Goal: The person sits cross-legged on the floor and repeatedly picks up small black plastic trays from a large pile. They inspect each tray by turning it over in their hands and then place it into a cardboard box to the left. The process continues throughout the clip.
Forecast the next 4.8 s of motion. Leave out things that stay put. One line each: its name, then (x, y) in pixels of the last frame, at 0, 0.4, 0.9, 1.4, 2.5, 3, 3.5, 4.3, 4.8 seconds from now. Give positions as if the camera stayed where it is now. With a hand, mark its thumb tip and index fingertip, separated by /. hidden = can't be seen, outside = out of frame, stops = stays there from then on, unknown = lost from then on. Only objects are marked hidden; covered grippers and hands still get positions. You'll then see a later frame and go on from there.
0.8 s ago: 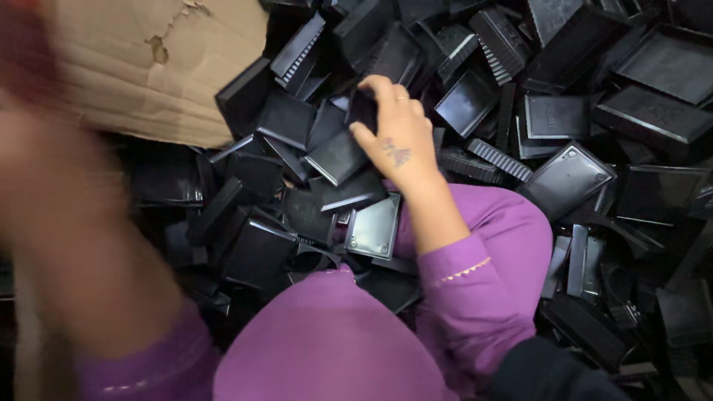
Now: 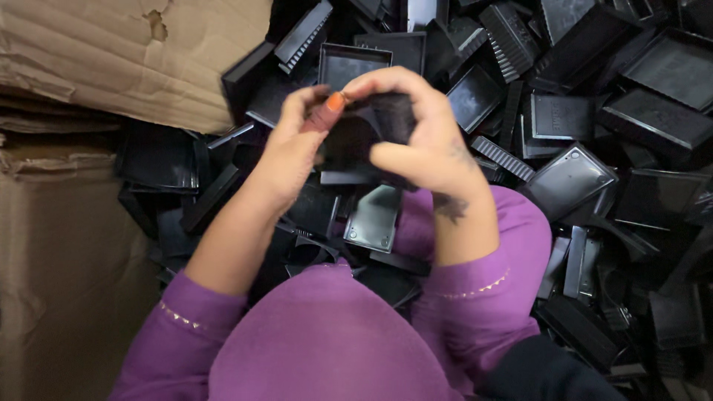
black plastic tray with ribbed sides: (392, 125) (443, 86) (344, 144) (340, 83) hidden hidden hidden hidden hidden
black plastic tray with curved cutout: (348, 139) (344, 121) (316, 76) (283, 62) hidden hidden hidden hidden hidden
black plastic tray with ribbed sides: (355, 63) (355, 63) (355, 63) (355, 63) (355, 63) (353, 87) (412, 47) (402, 123) (423, 163)
shallow black plastic tray: (271, 104) (271, 104) (271, 104) (271, 104) (271, 104) (269, 89) (268, 79) (359, 129) (403, 172)
left hand: (332, 105)/(331, 89) (339, 124)/(332, 82) (333, 115)/(319, 50) (291, 121)/(275, 30) unknown
right hand: (376, 148)/(363, 102) (457, 53)/(474, 31) (335, 193)/(356, 83) (329, 164)/(364, 70) (326, 117)/(381, 30) (353, 122)/(377, 68) (385, 73)/(439, 37) (412, 168)/(410, 106) (488, 167)/(426, 130)

